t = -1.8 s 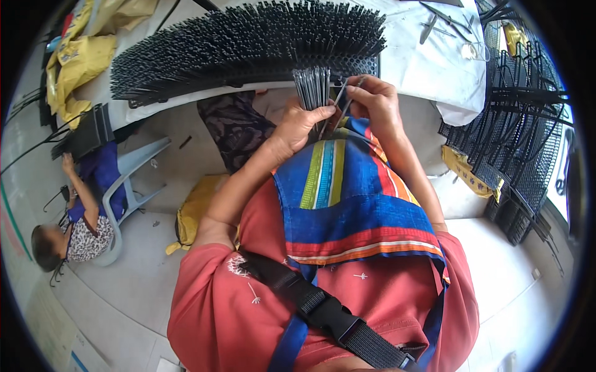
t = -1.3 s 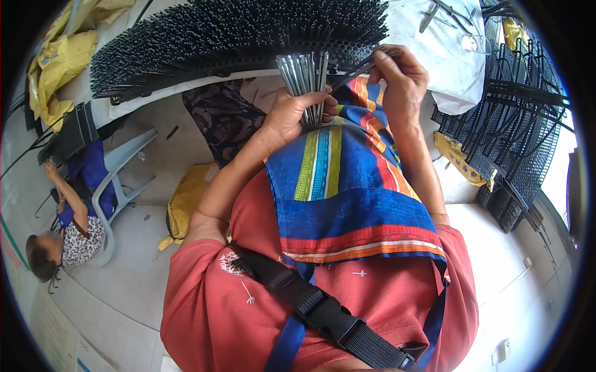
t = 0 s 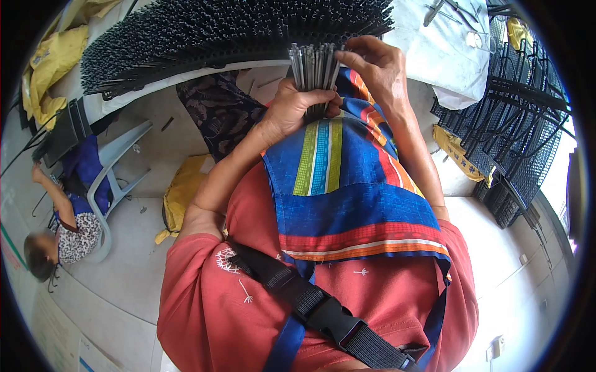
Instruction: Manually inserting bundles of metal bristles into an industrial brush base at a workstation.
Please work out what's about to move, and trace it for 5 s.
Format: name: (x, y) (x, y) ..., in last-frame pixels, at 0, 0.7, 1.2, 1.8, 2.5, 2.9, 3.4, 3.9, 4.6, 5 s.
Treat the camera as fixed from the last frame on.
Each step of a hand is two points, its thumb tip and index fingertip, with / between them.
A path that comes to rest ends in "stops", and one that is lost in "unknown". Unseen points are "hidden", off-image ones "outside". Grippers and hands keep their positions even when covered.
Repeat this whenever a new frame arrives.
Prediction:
bundle of thin metal rods: (315, 76) (310, 74) (311, 77) (315, 77) (317, 77) (317, 78) (322, 79) (328, 84) (316, 79) (317, 78)
small pinch of metal rods: hidden (333, 84) (355, 72) (379, 34) hidden hidden hidden hidden hidden hidden
left hand: (332, 93)/(334, 88) (330, 87)/(333, 86) (329, 85)/(333, 82) (331, 93)/(336, 85) (333, 91)/(336, 89) (333, 94)/(336, 88) (340, 102)/(344, 93) (343, 108)/(345, 101) (330, 90)/(334, 86) (333, 92)/(335, 89)
right hand: (343, 52)/(349, 49) (341, 54)/(337, 55) (374, 49)/(370, 48) (400, 32)/(404, 29) (364, 26)/(365, 18) (366, 35)/(364, 15) (349, 61)/(349, 55) (370, 51)/(365, 51) (401, 39)/(404, 33) (380, 33)/(383, 26)

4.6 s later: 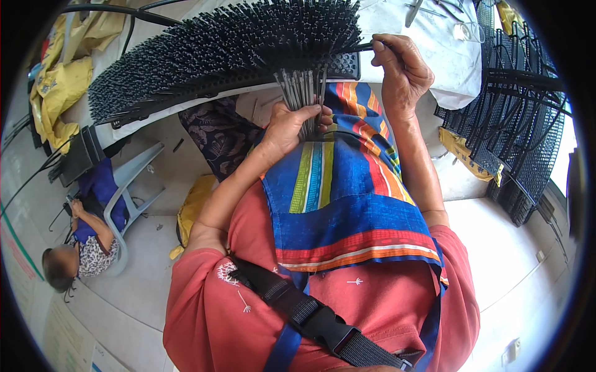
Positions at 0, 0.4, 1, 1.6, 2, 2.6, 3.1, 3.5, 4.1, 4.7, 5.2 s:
bundle of thin metal rods: (304, 97) (304, 96) (309, 101) (288, 97) (296, 108) (277, 109) (276, 106) (277, 104) (278, 106) (288, 101) (284, 107)
left hand: (318, 107)/(322, 101) (321, 108)/(324, 104) (326, 116)/(331, 104) (303, 99)/(305, 91) (315, 117)/(317, 107) (295, 123)/(300, 108) (293, 117)/(297, 105) (294, 116)/(298, 107) (294, 116)/(299, 111) (308, 121)/(309, 116) (301, 116)/(304, 111)
right hand: (375, 46)/(377, 40) (354, 44)/(355, 36) (330, 94)/(334, 98) (311, 130)/(300, 122) (313, 96)/(317, 98) (316, 51)/(315, 42) (311, 45)/(307, 34) (303, 48)/(302, 38) (278, 52)/(274, 41) (296, 57)/(293, 35) (279, 39)/(282, 39)

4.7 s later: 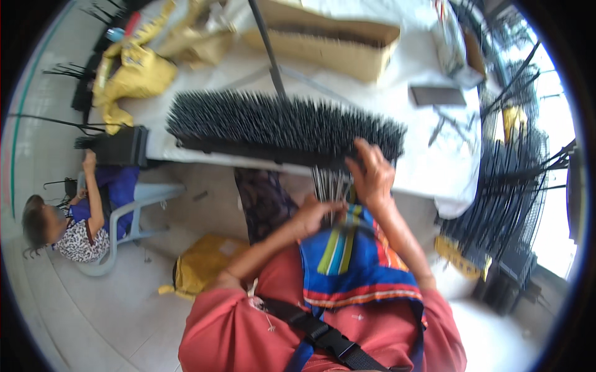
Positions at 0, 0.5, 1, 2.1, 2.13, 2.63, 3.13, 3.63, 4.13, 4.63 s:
bundle of thin metal rods: (332, 191) (326, 194) (315, 196) (338, 196) (338, 196) (330, 193) (334, 199) (332, 189) stops
left hand: (343, 210)/(344, 206) (337, 205)/(339, 201) (327, 207)/(331, 203) (347, 207)/(353, 200) (347, 207)/(354, 201) (344, 201)/(348, 199) (341, 214)/(346, 208) (342, 200)/(345, 198) (342, 201)/(345, 198) (344, 198)/(348, 192)
right hand: (354, 160)/(358, 144) (345, 143)/(347, 144) (342, 142)/(346, 141) (354, 187)/(355, 193) (354, 187)/(355, 193) (353, 188)/(354, 193) (387, 160)/(386, 157) (374, 157)/(376, 153) (357, 153)/(358, 149) (362, 174)/(363, 178)

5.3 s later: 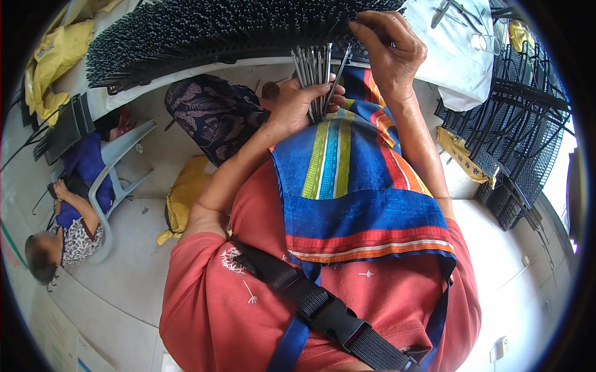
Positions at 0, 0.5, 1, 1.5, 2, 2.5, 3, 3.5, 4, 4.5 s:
bundle of thin metal rods: (316, 76) (315, 76) (322, 78) (320, 77) (324, 80) (316, 80) (323, 81) (319, 81) (317, 81) (298, 79)
left hand: (328, 86)/(335, 78) (328, 87)/(335, 81) (333, 93)/(339, 84) (331, 91)/(339, 82) (338, 93)/(343, 85) (332, 89)/(336, 80) (333, 95)/(338, 89) (330, 95)/(335, 88) (329, 94)/(336, 86) (315, 83)/(322, 81)
right hand: (357, 24)/(359, 16) (370, 40)/(373, 32) (365, 45)/(375, 30) (362, 55)/(364, 51) (346, 71)/(352, 80) (343, 74)/(351, 83) (392, 31)/(398, 29) (371, 27)/(377, 22) (369, 36)/(375, 25) (357, 46)/(357, 48)

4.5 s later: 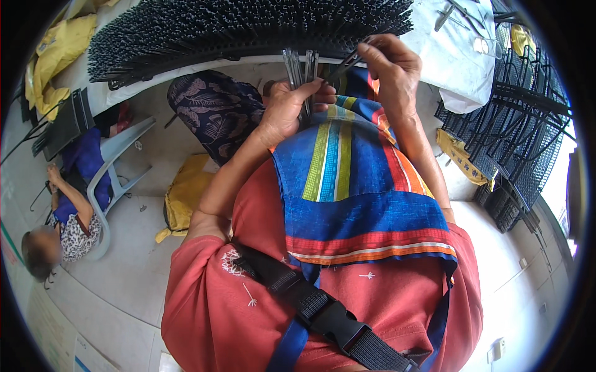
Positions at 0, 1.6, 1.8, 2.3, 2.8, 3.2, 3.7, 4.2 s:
bundle of thin metal rods: (302, 78) (305, 78) (297, 74) (313, 70) (299, 71) (326, 78) (326, 75) (338, 75)
small pinch of metal rods: hidden hidden hidden hidden hidden (347, 90) (401, 65) (404, 46)
left hand: (319, 82)/(325, 81) (320, 85)/(328, 78) (308, 82)/(315, 84) (307, 92)/(310, 101) (310, 93)/(314, 92) (340, 91)/(349, 86) (337, 74)/(346, 74) (349, 79)/(355, 78)
right hand: (361, 46)/(362, 48) (322, 63)/(331, 66) (328, 59)/(334, 59) (308, 120)/(312, 109) (328, 95)/(338, 90) (358, 70)/(357, 71) (422, 61)/(422, 58) (420, 49)/(425, 45)

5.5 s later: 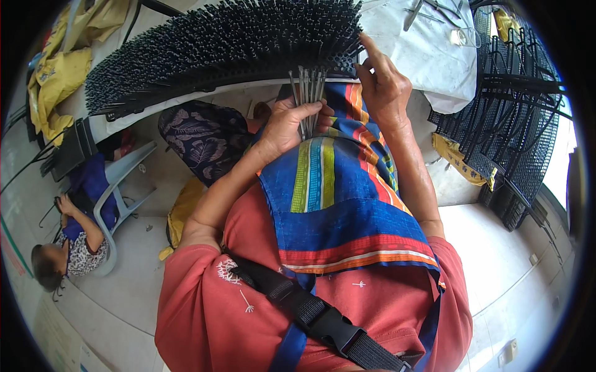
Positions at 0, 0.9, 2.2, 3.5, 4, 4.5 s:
bundle of thin metal rods: (308, 97) (311, 101) (290, 102) hidden (288, 97) (288, 96)
left hand: (317, 104)/(322, 102) (319, 112)/(327, 106) (295, 117)/(303, 106) unknown
right hand: (359, 66)/(360, 39) (327, 93)/(330, 98) (324, 47)/(324, 40) (292, 50)/(289, 36) (292, 50)/(284, 33) (291, 40)/(286, 32)

